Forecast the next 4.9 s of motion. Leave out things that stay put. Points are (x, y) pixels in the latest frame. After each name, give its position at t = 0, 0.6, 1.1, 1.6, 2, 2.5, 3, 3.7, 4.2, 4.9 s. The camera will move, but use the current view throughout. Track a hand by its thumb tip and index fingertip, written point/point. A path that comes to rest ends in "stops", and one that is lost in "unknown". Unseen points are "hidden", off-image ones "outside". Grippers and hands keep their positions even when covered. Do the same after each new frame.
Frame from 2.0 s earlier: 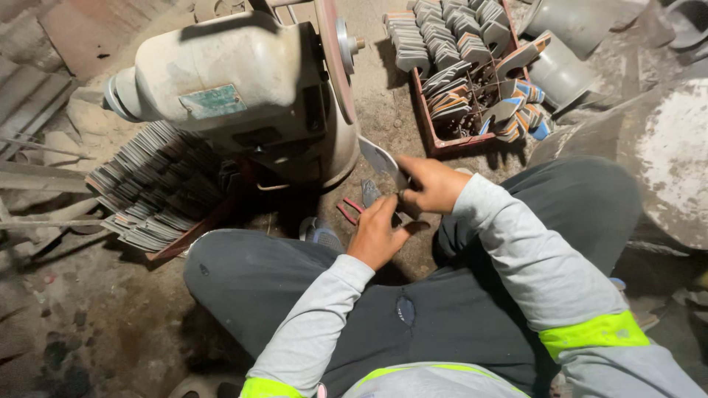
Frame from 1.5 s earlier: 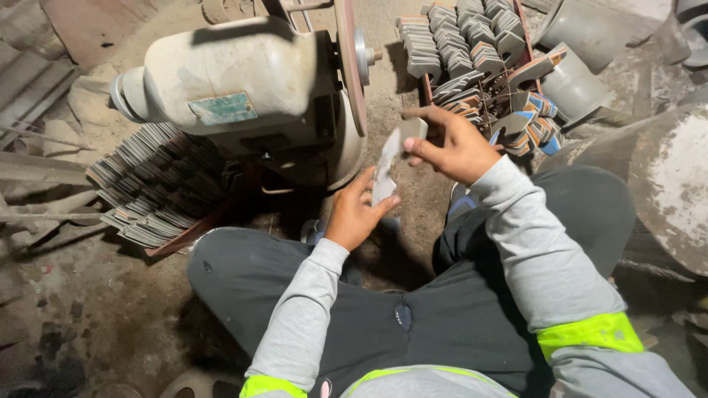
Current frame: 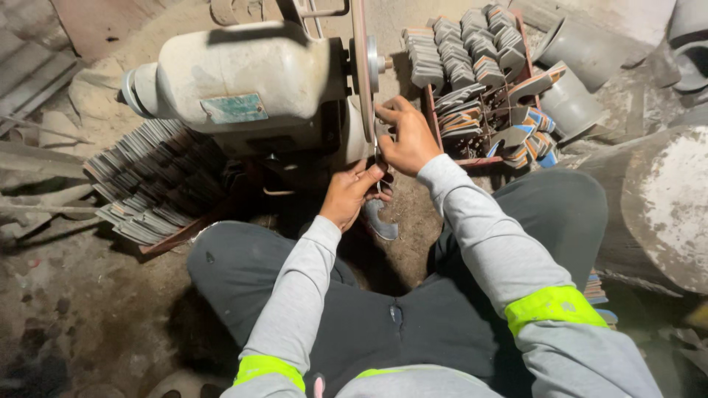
white curved notched plate: (376, 149) (379, 170) (376, 149) (387, 179) (388, 140) (374, 132) (393, 176) (374, 127) (397, 177) (410, 188)
left hand: (377, 170)/(386, 162) (386, 212)/(365, 182) (386, 177)/(386, 163) (380, 200)/(356, 159) (400, 191)/(395, 175) (383, 167)/(387, 154) (366, 220)/(363, 183) (380, 159)/(385, 157) (377, 224)/(373, 191) (363, 222)/(350, 190)
right hand: (386, 134)/(376, 107) (413, 177)/(402, 149) (393, 139)/(376, 110) (404, 181)/(403, 169) (396, 146)/(393, 127) (392, 135)/(374, 104) (427, 180)/(402, 157) (385, 127)/(375, 98) (411, 186)/(402, 161) (406, 180)/(408, 175)

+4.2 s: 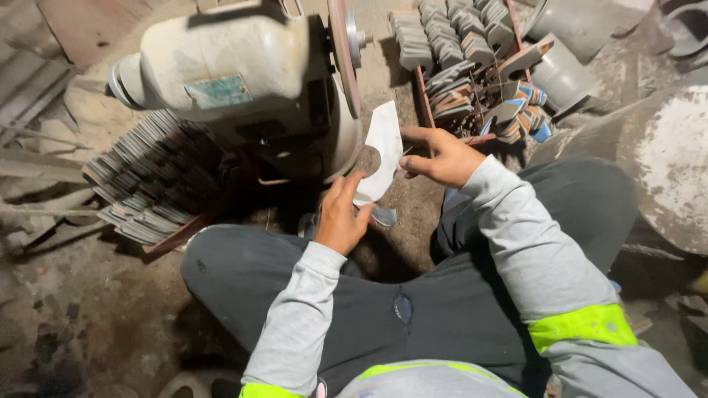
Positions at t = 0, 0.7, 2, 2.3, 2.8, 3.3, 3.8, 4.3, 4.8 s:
white curved notched plate: (386, 153) (406, 172) (416, 185) stops
orange and dark grey curved plate: (382, 216) (382, 216) (385, 159) (363, 112) (362, 126) (362, 116) (362, 125) (378, 134) (360, 113)
left hand: (371, 204)/(365, 172) (357, 203)/(343, 173) (389, 192)/(397, 186) (378, 154)/(379, 148) (380, 175)/(376, 163) (375, 160)/(378, 152) (376, 175)/(378, 169) (382, 183)/(377, 157) (369, 155)/(374, 148)
right hand: (402, 163)/(393, 140) (401, 163)/(402, 159) (390, 137)/(387, 122) (372, 111)/(366, 82) (383, 130)/(366, 103) (381, 122)/(364, 89) (381, 137)/(364, 102) (390, 136)/(375, 118) (374, 118)/(362, 86)

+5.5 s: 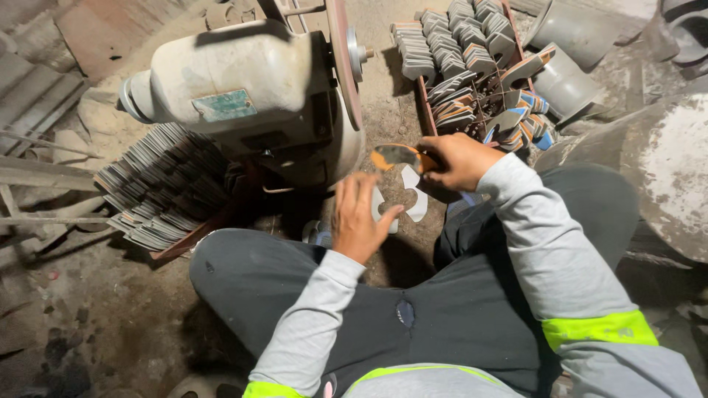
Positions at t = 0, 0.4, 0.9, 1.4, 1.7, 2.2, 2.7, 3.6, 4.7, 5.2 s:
orange and dark grey curved plate: (398, 155) (389, 143) (364, 125) (376, 173) (374, 151) (371, 167) (389, 145) (382, 167) (373, 157) (368, 130)
left hand: (402, 211)/(379, 178) (399, 198)/(378, 154) (380, 152)/(380, 138) (386, 216)/(357, 176) (390, 199)/(379, 169) (393, 215)/(386, 184) (396, 199)/(379, 170) (380, 213)/(372, 184) (385, 209)/(382, 186) (383, 177)/(383, 160)
right hand: (428, 176)/(417, 150) (402, 129)/(392, 107) (379, 118)/(366, 92) (412, 172)/(387, 154) (389, 150)/(375, 130) (392, 167)/(375, 139) (384, 135)/(387, 118) (401, 169)/(376, 144) (394, 174)/(368, 145) (387, 142)/(370, 112)

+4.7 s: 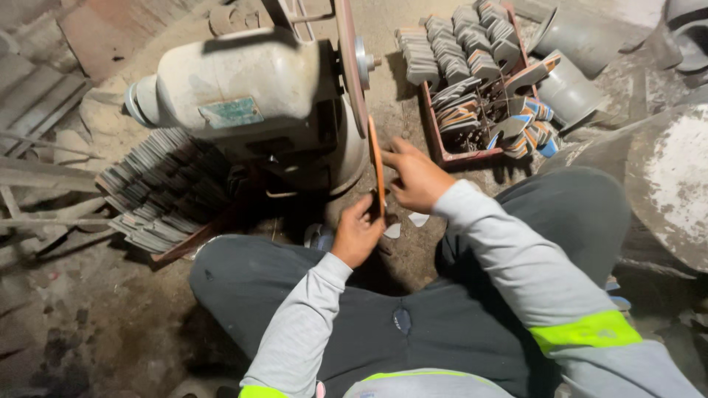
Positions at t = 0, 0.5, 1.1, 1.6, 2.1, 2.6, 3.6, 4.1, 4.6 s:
orange and dark grey curved plate: (377, 164) (373, 136) (369, 140) (400, 178) (378, 142) (369, 137) (378, 169) (402, 146) (382, 138)
left hand: (389, 216)/(386, 192) (387, 183)/(387, 166) (386, 195)/(387, 188) (416, 225)/(393, 193) (387, 182)/(383, 161) (382, 172)/(385, 157) (387, 204)/(375, 173) (384, 195)/(344, 163) (395, 189)/(393, 175)
right hand: (398, 181)/(373, 151) (392, 149)/(375, 119) (389, 162)/(373, 126) (428, 188)/(414, 162) (384, 144)/(378, 110) (384, 136)/(371, 105) (410, 166)/(389, 141) (416, 162)/(420, 150) (396, 140)/(384, 128)

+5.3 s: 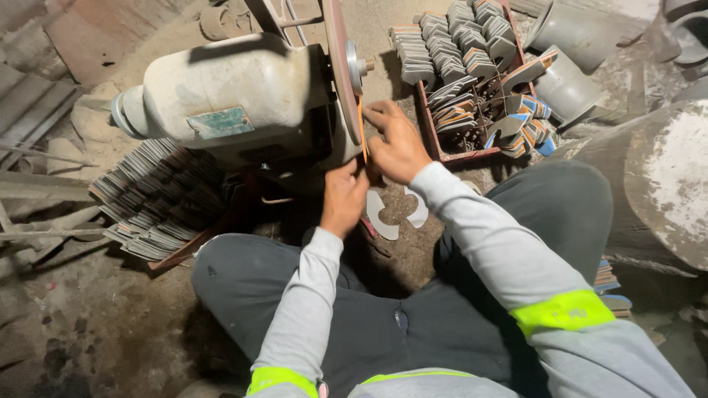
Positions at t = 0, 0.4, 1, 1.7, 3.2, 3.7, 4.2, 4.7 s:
orange and dark grey curved plate: (362, 130) (392, 171) (372, 143) (376, 186) (419, 183) (417, 199) stops
light grey curved notched plate: (377, 218) (377, 218) (377, 218) (377, 218) (377, 218) (377, 218) (352, 194) (333, 236)
left hand: (374, 167)/(378, 158) (376, 231)/(374, 202) (390, 192)/(387, 179) (375, 227)/(373, 203) (377, 221)/(365, 192) (375, 226)/(364, 202) (380, 223)/(370, 198) (390, 217)/(391, 207)
right hand: (379, 141)/(366, 112) (403, 174)/(401, 170) (385, 148)/(375, 130) (406, 187)/(380, 166) (421, 185)/(419, 177) (373, 226)/(373, 210) (383, 231)/(383, 208) (404, 174)/(392, 158)

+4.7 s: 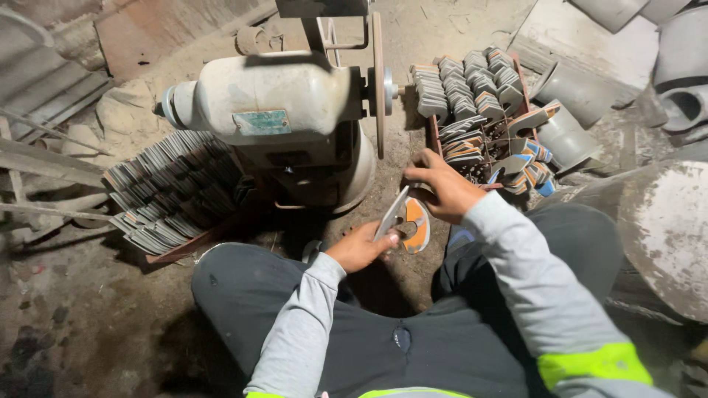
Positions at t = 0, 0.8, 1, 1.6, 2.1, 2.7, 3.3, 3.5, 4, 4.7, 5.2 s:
light grey curved notched plate: (391, 213) (424, 119) (429, 116) (431, 161) (419, 109) (455, 194) (419, 119) (419, 119) (447, 200) (421, 121) (423, 122)
left hand: (397, 236)/(397, 227) (387, 187)/(390, 185) (387, 185)/(391, 181) (394, 222)/(385, 198) (385, 177)/(387, 176) (385, 235)/(372, 202) (386, 175)/(388, 178) (382, 176)/(387, 177) (436, 265)/(411, 255) (404, 210)/(398, 179) (394, 187)/(393, 170)
right hand: (415, 197)/(406, 181) (397, 151)/(386, 128) (400, 150)/(386, 125) (412, 182)/(399, 153) (394, 147)/(386, 122) (428, 197)/(409, 177) (396, 155)/(386, 123) (393, 156)/(386, 125) (417, 232)/(407, 198) (395, 175)/(390, 140) (400, 158)/(384, 128)

